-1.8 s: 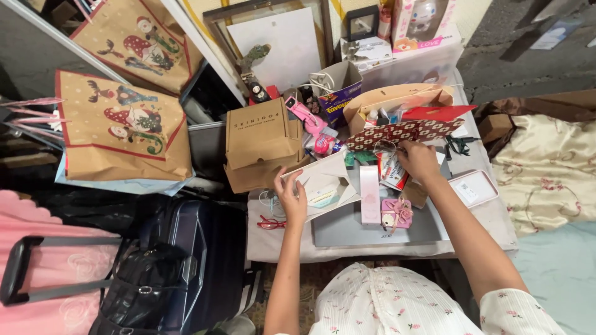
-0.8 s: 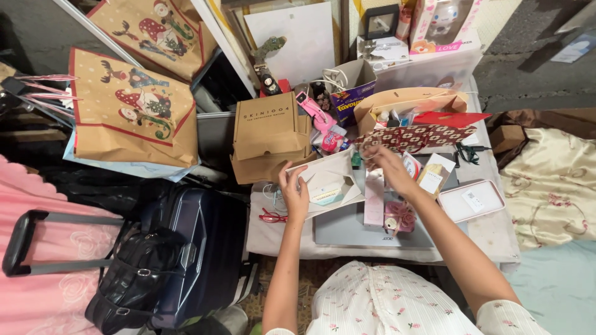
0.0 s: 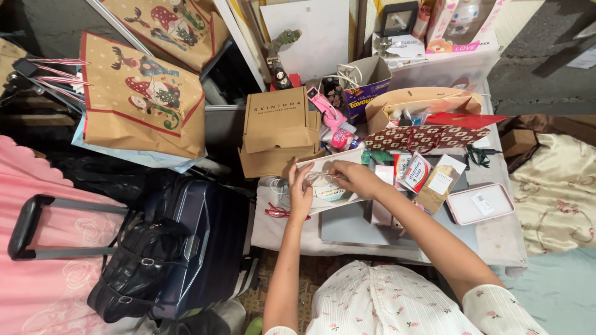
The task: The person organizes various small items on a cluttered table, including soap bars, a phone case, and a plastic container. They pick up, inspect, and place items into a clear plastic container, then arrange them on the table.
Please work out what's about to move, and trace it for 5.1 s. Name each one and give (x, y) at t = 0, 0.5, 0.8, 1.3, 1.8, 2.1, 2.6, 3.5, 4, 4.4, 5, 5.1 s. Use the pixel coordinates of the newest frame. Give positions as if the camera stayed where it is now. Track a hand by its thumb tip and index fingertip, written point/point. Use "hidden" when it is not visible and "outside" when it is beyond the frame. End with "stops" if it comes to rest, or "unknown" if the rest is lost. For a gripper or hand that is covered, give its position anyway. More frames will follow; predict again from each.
wire-rimmed eyeglasses: (321, 178) (325, 186) (325, 188) (330, 191) (338, 187) (336, 187) (336, 187) hidden hidden hidden hidden hidden
pale pink glasses case: (331, 182) (329, 181) (329, 180) (331, 181) (333, 181) (332, 182) (335, 181) (338, 180) (340, 182) (344, 186) (337, 180) (335, 180)
left hand: (309, 184)/(314, 164) (308, 181)/(312, 165) (310, 182)/(312, 165) (312, 184)/(312, 166) (312, 183)/(313, 166) (311, 183)/(313, 167) (309, 183)/(312, 168) (320, 195)/(316, 180) (317, 196)/(303, 188) (320, 208)/(321, 184) (315, 195)/(312, 177) (315, 195)/(311, 177)
right hand: (335, 182)/(332, 175) (337, 186)/(335, 182) (337, 186)/(335, 181) (337, 187)/(331, 179) (356, 185)/(353, 182) (357, 195)/(352, 175) (359, 200)/(361, 163) (354, 187)/(359, 153) (358, 183)/(358, 161) (366, 179)/(359, 163) (365, 182)/(352, 161) (359, 190)/(349, 163)

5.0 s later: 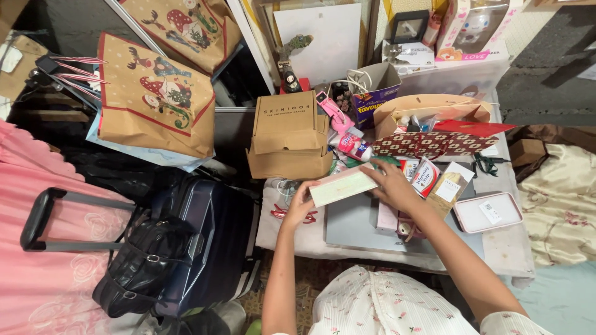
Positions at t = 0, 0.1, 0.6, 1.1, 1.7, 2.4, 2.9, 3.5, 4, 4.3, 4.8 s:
pale pink glasses case: (344, 186) (341, 186) (340, 186) (340, 184) (341, 200) (320, 213) (306, 230) (291, 228) (297, 227) stops
red eyeglasses: (285, 215) (285, 215) (285, 215) (285, 215) (285, 215) (285, 215) (294, 216) (297, 206) (298, 212) stops
left hand: (321, 201)/(319, 183) (321, 201)/(318, 183) (324, 204)/(318, 180) (324, 196)/(319, 180) (323, 211)/(317, 198) (280, 209)/(283, 202) (281, 215)/(283, 213) (283, 202)/(285, 197) (287, 208)/(290, 203) (289, 210)/(292, 207) (288, 215)/(291, 208)
right hand: (371, 190)/(359, 168) (366, 197)/(356, 170) (355, 193)/(344, 178) (353, 191)/(344, 178) (357, 205)/(354, 173) (332, 228)/(332, 207) (313, 244)/(313, 220) (297, 243)/(303, 224) (306, 223)/(307, 197) (306, 218)/(306, 208) (299, 232)/(302, 212)

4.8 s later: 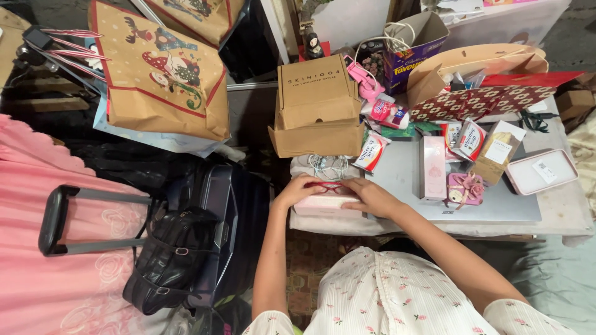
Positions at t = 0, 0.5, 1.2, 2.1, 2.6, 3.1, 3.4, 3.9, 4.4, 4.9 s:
pale pink glasses case: (328, 205) (329, 203) (329, 199) (315, 200) stops
whitening soap bar: (372, 152) (372, 152) (372, 152) (375, 146) (377, 143) (398, 164) (386, 165) (386, 160) (390, 154) (396, 155)
left hand: (325, 190)/(326, 183) (323, 191)/(324, 182) (318, 181)/(321, 174) (383, 176)/(385, 162) (390, 160)/(377, 137) (404, 179)/(405, 148) (388, 182)/(381, 152) (385, 172)/(382, 150) (387, 169)/(384, 142) (411, 168)/(410, 153)
right hand: (342, 206)/(341, 185) (348, 208)/(340, 186) (349, 204)/(350, 186) (399, 180)/(401, 160) (443, 174)/(443, 156) (430, 171)/(427, 154) (409, 177)/(403, 153) (407, 168)/(401, 150) (409, 161)/(409, 143) (477, 159)/(458, 142)

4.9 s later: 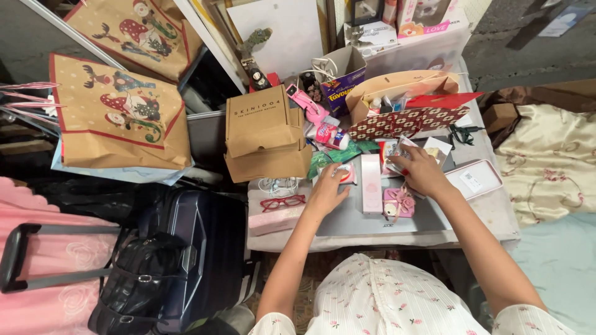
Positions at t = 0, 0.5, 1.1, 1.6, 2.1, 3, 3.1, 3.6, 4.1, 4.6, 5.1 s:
whitening soap bar: (402, 154) (403, 159) (401, 161) (354, 173) (326, 194) stops
whitening soap bar: (388, 156) (388, 156) (388, 156) (388, 156) (388, 156) (386, 155) (388, 155) (386, 147) (400, 146) (389, 160) (331, 201)
left hand: (347, 188)/(346, 173) (356, 190)/(354, 179) (419, 179)/(400, 156) (343, 168)/(337, 159) (323, 202)/(314, 183) (366, 172)/(363, 165) (381, 168)/(375, 161) (391, 160)/(376, 142) (417, 153)/(381, 134) (373, 172)/(366, 151) (322, 217)/(320, 191)
right hand: (410, 174)/(392, 160) (399, 168)/(397, 165) (411, 162)/(407, 160) (370, 187)/(366, 161) (337, 206)/(332, 187) (397, 166)/(391, 154) (402, 167)/(395, 157) (419, 173)/(413, 162) (406, 174)/(408, 146) (397, 167)/(399, 151) (337, 206)/(333, 191)

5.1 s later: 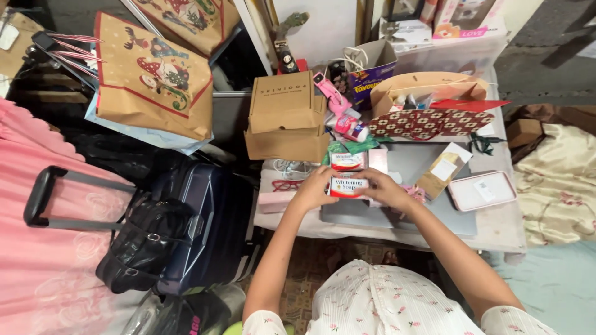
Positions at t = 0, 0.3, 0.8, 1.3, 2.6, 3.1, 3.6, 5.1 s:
whitening soap bar: (348, 187) (342, 196) (339, 197) (348, 197) stops
small pink gift box with bear and bow: (412, 195) (412, 195) (412, 195) (399, 195) (409, 189) (411, 162) (409, 156) (417, 164)
left hand: (337, 201)/(338, 177) (332, 210)/(333, 188) (331, 211)/(332, 188) (353, 195)/(354, 177) (408, 206)/(416, 170) (411, 178)/(417, 143) (446, 197)/(451, 166) (420, 160)/(423, 155)
right hand: (353, 193)/(351, 178) (354, 211)/(348, 186) (351, 213)/(350, 190) (385, 184)/(392, 168) (432, 160)/(473, 141) (435, 158)/(474, 141) (457, 170)/(481, 153) (424, 164)/(424, 149)

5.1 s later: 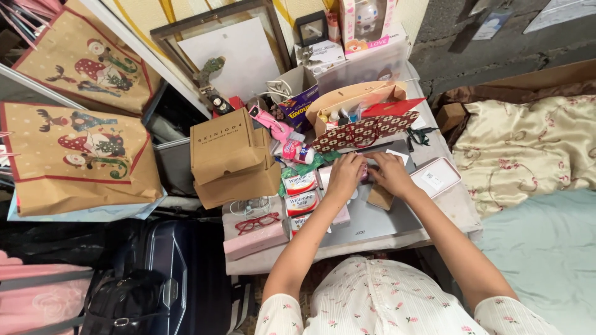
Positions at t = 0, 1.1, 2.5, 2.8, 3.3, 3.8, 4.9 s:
small pink gift box with bear and bow: (362, 172) (351, 169) (326, 72) (321, 50) stops
left hand: (364, 168)/(365, 163) (347, 185)/(343, 155) (321, 103)/(312, 85) (314, 73)/(305, 59) (312, 66)/(305, 51) (314, 74)/(306, 53) (399, 209)/(377, 179)
right hand: (369, 170)/(365, 156) (353, 186)/(349, 151) (327, 94)/(326, 54) (319, 70)/(320, 32) (319, 62)/(321, 30) (323, 68)/(324, 31) (397, 183)/(400, 167)

